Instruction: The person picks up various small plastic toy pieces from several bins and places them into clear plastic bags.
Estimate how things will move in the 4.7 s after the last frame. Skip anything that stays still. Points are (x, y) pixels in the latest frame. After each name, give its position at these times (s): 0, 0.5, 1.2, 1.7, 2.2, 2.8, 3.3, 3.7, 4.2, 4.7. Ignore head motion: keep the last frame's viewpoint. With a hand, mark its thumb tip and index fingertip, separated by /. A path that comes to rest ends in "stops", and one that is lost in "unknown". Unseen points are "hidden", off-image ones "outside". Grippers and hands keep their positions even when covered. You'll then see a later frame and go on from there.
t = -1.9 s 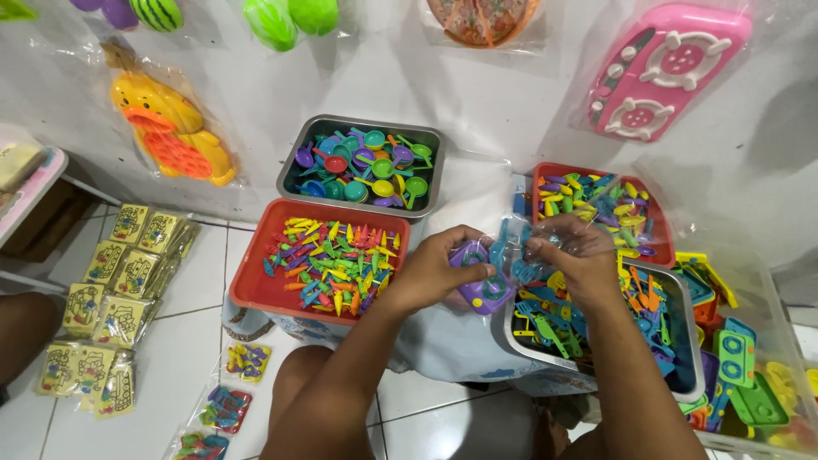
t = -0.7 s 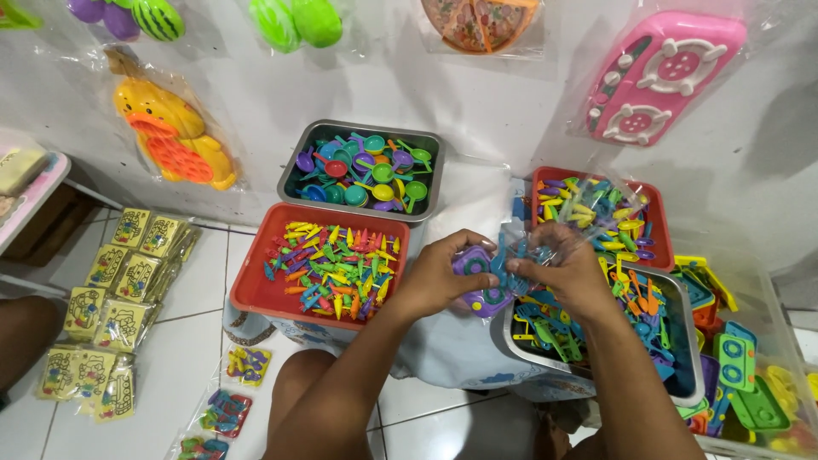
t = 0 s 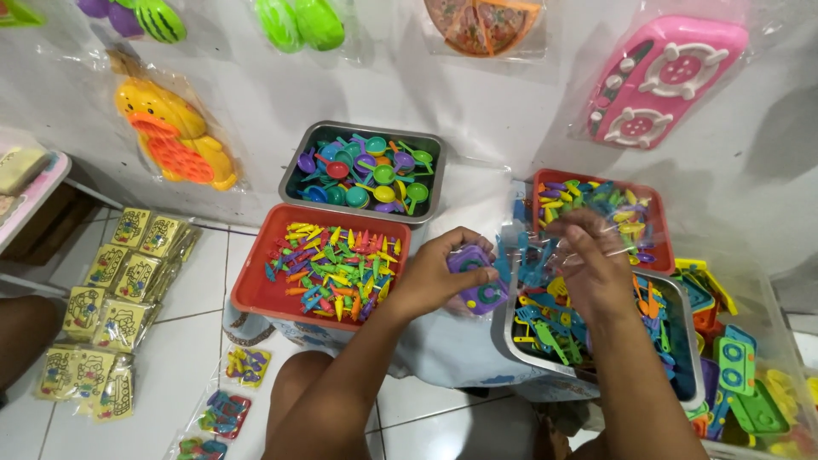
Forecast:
clear plastic bag with purple toy stove and blue utensils: (514, 262) (512, 254) (522, 257) (542, 262) (523, 256) (508, 255) (512, 255) (517, 256) (519, 259) (511, 258)
left hand: (493, 285)/(490, 252) (494, 265)/(492, 254) (476, 252)/(473, 254) (482, 273)/(478, 266) (486, 251)/(484, 251) (482, 281)/(488, 246) (487, 277)/(489, 251) (491, 278)/(493, 253) (488, 257)/(494, 250) (493, 256)/(487, 250)
right hand: (572, 227)/(568, 214) (527, 252)/(532, 243) (625, 209)/(675, 194) (648, 227)/(619, 224) (523, 289)/(533, 269) (514, 269)/(525, 262) (508, 278)/(511, 265) (512, 280)/(513, 266) (520, 281)/(517, 264) (507, 280)/(508, 261)

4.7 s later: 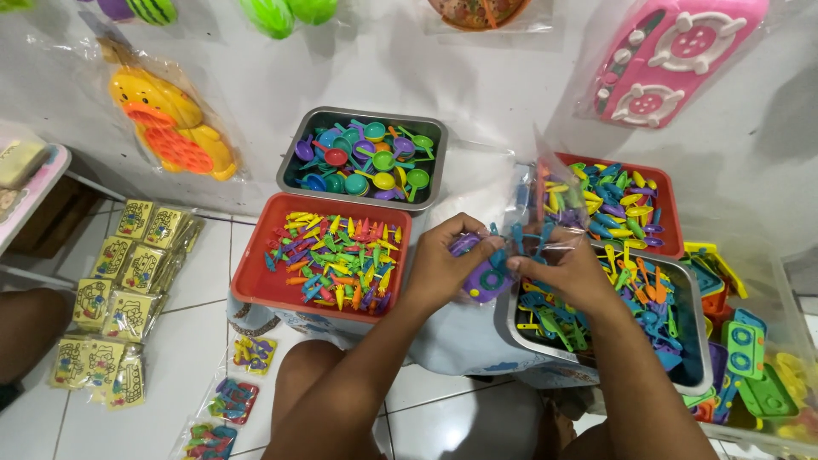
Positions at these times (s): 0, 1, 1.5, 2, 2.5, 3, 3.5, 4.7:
left hand: (495, 243)/(488, 237) (506, 270)/(498, 228) (495, 288)/(496, 248) (500, 288)/(503, 246) (509, 269)/(500, 238) (499, 263)/(497, 238) (503, 276)/(494, 233) (492, 269)/(483, 230)
right hand: (509, 267)/(511, 248) (514, 238)/(524, 218) (511, 250)/(518, 221) (526, 237)/(532, 222) (515, 225)/(526, 227) (540, 236)/(544, 222) (533, 223)/(540, 217) (538, 228)/(541, 216)

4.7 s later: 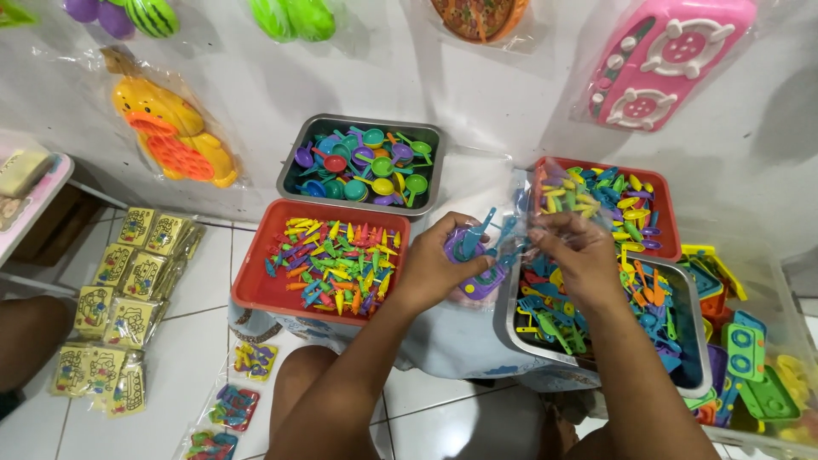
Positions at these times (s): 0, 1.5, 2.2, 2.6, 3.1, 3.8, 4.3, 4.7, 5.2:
left hand: (488, 273)/(480, 234) (481, 275)/(475, 233) (480, 262)/(472, 230) (480, 265)/(475, 235) (484, 273)/(481, 239) (485, 258)/(490, 244) (487, 261)/(492, 231) (486, 263)/(486, 239) (482, 257)/(484, 233)
right hand: (534, 232)/(537, 220) (516, 250)/(516, 228) (514, 234)/(529, 215) (511, 247)/(529, 241) (510, 242)/(515, 231) (513, 253)/(519, 233) (520, 240)/(519, 220) (518, 239)/(512, 232) (511, 251)/(513, 222)

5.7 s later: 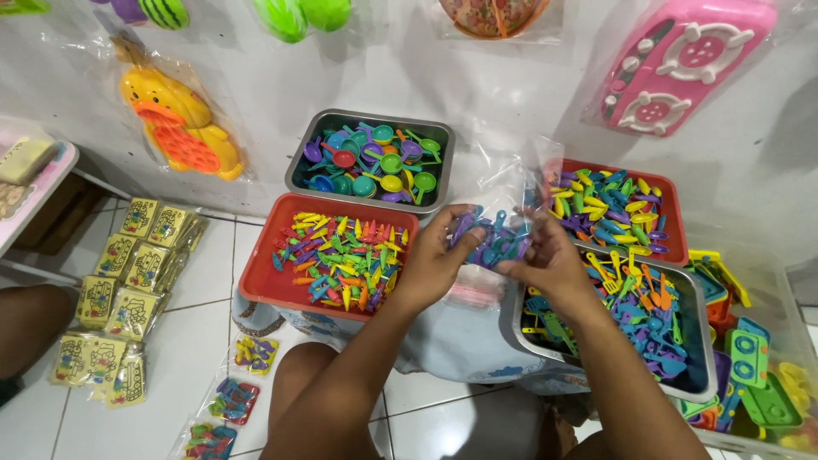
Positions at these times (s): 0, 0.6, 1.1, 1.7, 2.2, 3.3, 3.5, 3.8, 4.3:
clear plastic bag with purple toy stove and blue utensils: (496, 227) (491, 230) (492, 233) (496, 235) (486, 226) (479, 244) (478, 243) stops
left hand: (481, 232)/(479, 210) (490, 266)/(482, 218) (494, 267)/(487, 220) (495, 274)/(494, 226) (484, 258)/(481, 215) (473, 227)/(478, 220) (472, 227)/(477, 217) (483, 257)/(460, 190) (485, 254)/(478, 209)
right hand: (491, 272)/(514, 210) (499, 273)/(502, 227) (493, 272)/(497, 229) (500, 267)/(506, 237) (487, 280)/(511, 211) (491, 280)/(498, 220) (496, 279)/(499, 217) (499, 270)/(506, 212) (495, 264)/(501, 219)

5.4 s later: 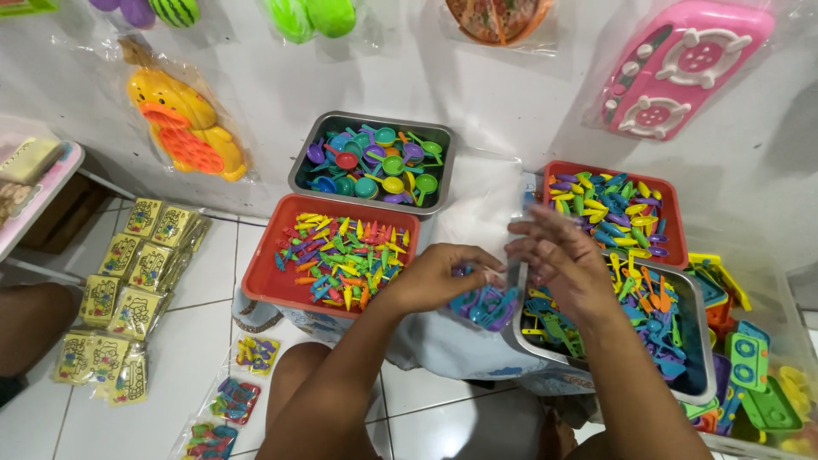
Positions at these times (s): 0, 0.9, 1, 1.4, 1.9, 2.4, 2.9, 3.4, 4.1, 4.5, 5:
clear plastic bag with purple toy stove and blue utensils: (489, 284) (469, 266) (461, 268) (458, 283) (464, 307) (462, 305) (453, 274) (470, 260) (472, 265) (476, 265) (483, 270)
small teal toy frying pan: hidden hidden hidden hidden hidden (359, 125) (580, 187) (608, 194) (552, 208) (545, 207) (534, 242)
left hand: (491, 277)/(505, 268) (472, 226)/(481, 211) (472, 230)/(473, 198) (475, 253)/(481, 245) (465, 261)/(462, 267) (463, 259)/(468, 264) (472, 234)/(482, 232) (477, 210)/(482, 210) (481, 226)/(485, 205) (492, 237)/(493, 223) (503, 247)/(504, 229)
right hand: (542, 244)/(534, 209) (476, 277)/(472, 257) (474, 277)/(468, 266) (551, 263)/(539, 235) (386, 162)/(388, 151) (368, 122)/(365, 115) (578, 159)/(568, 168) (623, 207)/(618, 175) (584, 221)/(598, 205) (583, 211)/(583, 205) (566, 237)/(560, 230)

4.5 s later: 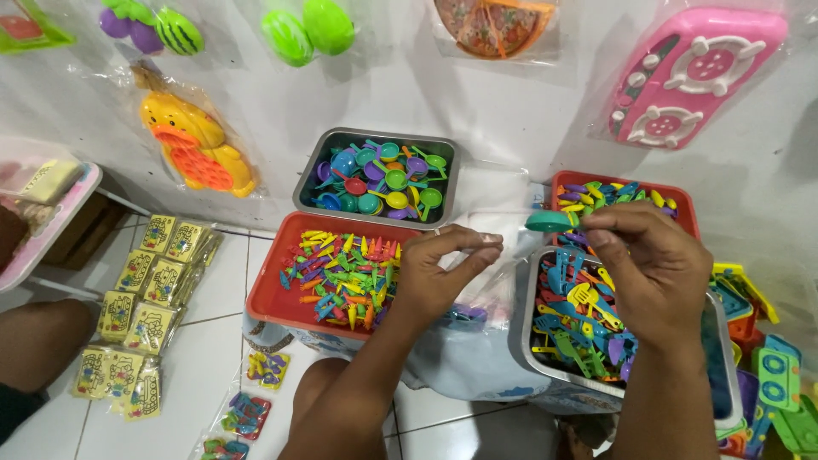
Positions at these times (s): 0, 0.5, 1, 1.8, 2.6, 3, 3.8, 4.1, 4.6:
clear plastic bag with purple toy stove and blue utensils: (481, 284) (488, 288) (496, 286) (487, 282) (481, 285) (477, 288) (511, 276) (515, 278) (523, 268)
small teal toy frying pan: (551, 222) (540, 260) (531, 267) (496, 274) (497, 261) (473, 300) (502, 278) (506, 279) (516, 267)
left hand: (496, 254)/(497, 240) (508, 265)/(509, 246) (512, 275)/(514, 251) (495, 254)/(499, 242) (500, 252)/(501, 235) (494, 247)/(496, 236) (494, 266)/(502, 258) (501, 255)/(510, 252) (501, 276)/(505, 250)
right hand: (591, 227)/(591, 220) (573, 255)/(566, 248) (557, 259)/(554, 239) (533, 247)/(534, 211) (510, 270)/(518, 251) (489, 300)/(497, 257) (519, 271)/(523, 257) (529, 274)/(534, 251) (533, 269)/(537, 255)

